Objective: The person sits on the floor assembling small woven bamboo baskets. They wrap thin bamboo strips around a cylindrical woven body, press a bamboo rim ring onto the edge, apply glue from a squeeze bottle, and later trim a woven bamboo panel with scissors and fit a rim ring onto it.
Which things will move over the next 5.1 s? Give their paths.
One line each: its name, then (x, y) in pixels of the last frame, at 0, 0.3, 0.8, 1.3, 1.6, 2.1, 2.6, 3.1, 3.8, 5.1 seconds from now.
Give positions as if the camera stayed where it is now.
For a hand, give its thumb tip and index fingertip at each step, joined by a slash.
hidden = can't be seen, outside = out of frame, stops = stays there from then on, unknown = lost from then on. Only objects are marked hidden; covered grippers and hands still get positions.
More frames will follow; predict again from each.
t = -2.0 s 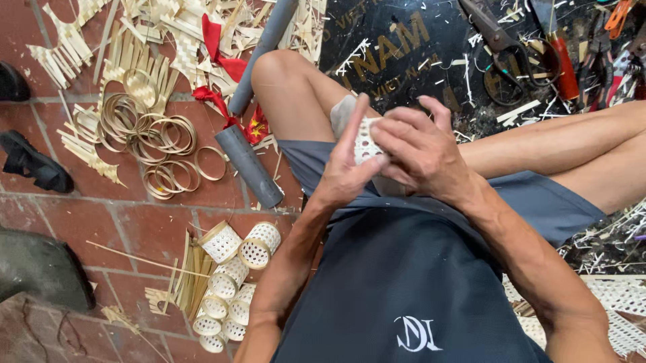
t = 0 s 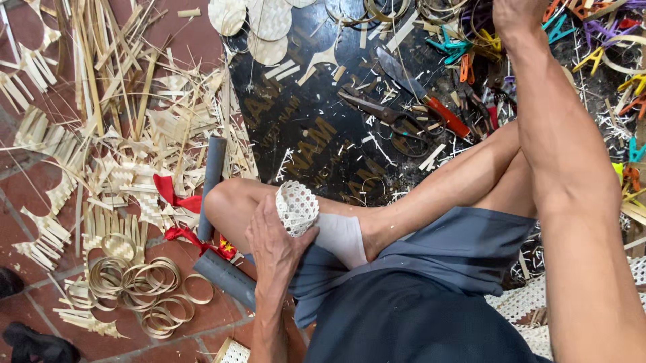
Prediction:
woven bamboo cylinder: (297, 208) (297, 206) (290, 202) (296, 218) (306, 218) (318, 217) (318, 223) (320, 223) (312, 226) (334, 144)
bamboo rim ring: hidden hidden (453, 48) (366, 142) (336, 178) (318, 215) (319, 219) (321, 217) (313, 227) (335, 148)
left hand: (315, 230)/(271, 193) (314, 228)/(272, 191) (307, 222)/(264, 186) (314, 239)/(268, 203) (328, 242)/(279, 208) (333, 241)/(291, 212) (331, 243)/(286, 220) (342, 238)/(291, 225) (334, 243)/(281, 221) (328, 148)/(315, 139)

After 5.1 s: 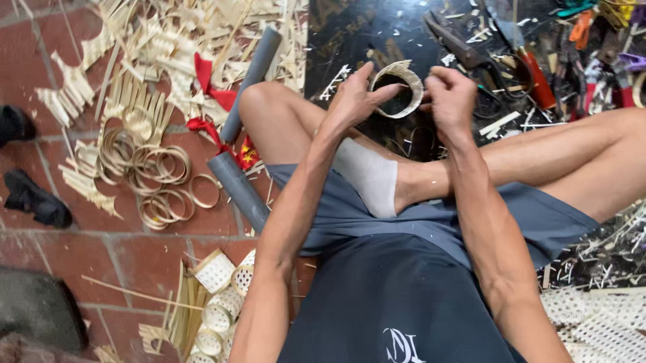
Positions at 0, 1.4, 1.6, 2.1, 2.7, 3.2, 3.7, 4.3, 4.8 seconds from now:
woven bamboo cylinder: (397, 89) (396, 97) (396, 97) (396, 97) (396, 97) (393, 98) (390, 101) stops
bamboo rim ring: (397, 93) (394, 104) (394, 104) (394, 104) (394, 104) (391, 105) (388, 107) hidden hidden
bamboo rim ring: hidden (373, 124) (397, 110) (403, 107) (397, 98) (392, 97) (389, 99) stops
left hand: (391, 89)/(378, 77) (338, 119)/(336, 110) (368, 104)/(369, 82) (379, 109)/(377, 91) (376, 95)/(378, 84) (387, 79)/(398, 70) (385, 73)/(391, 63) (375, 77)/(375, 77) (378, 72)/(376, 78)
right hand: (428, 76)/(426, 67) (396, 136)/(396, 114) (413, 111)/(421, 88) (431, 101)/(430, 95) (416, 80)/(416, 72) (414, 76)/(415, 73) (412, 74)/(409, 74) (405, 84)/(407, 72) (400, 79)/(403, 79)

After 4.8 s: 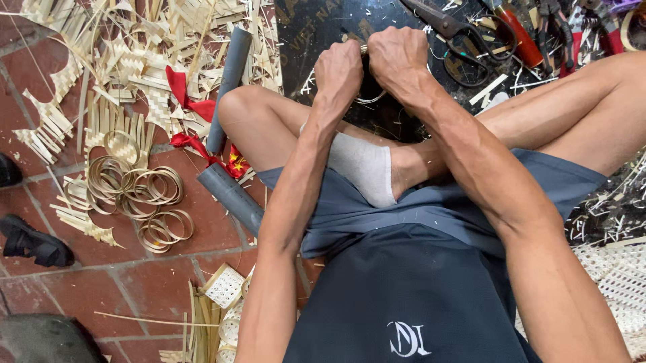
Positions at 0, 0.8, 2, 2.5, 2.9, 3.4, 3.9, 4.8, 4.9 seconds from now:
bamboo rim ring: (367, 74) (372, 77) (376, 76) (379, 72) (375, 72) (370, 89) (371, 89) (379, 80) (379, 81)
left hand: (355, 47)/(354, 54) (360, 51)/(358, 52) (354, 79)/(348, 69) (359, 85)/(352, 63) (355, 60)/(351, 46) (352, 95)/(342, 72) (355, 78)/(345, 60) (356, 86)/(338, 62) (361, 90)/(346, 64)
right hand: (379, 49)/(382, 50) (365, 52)/(379, 51) (400, 60)/(401, 58) (399, 78)/(397, 64) (390, 55)/(398, 50) (392, 88)/(395, 70) (381, 68)/(390, 49) (412, 81)/(415, 65) (401, 91)/(406, 71)

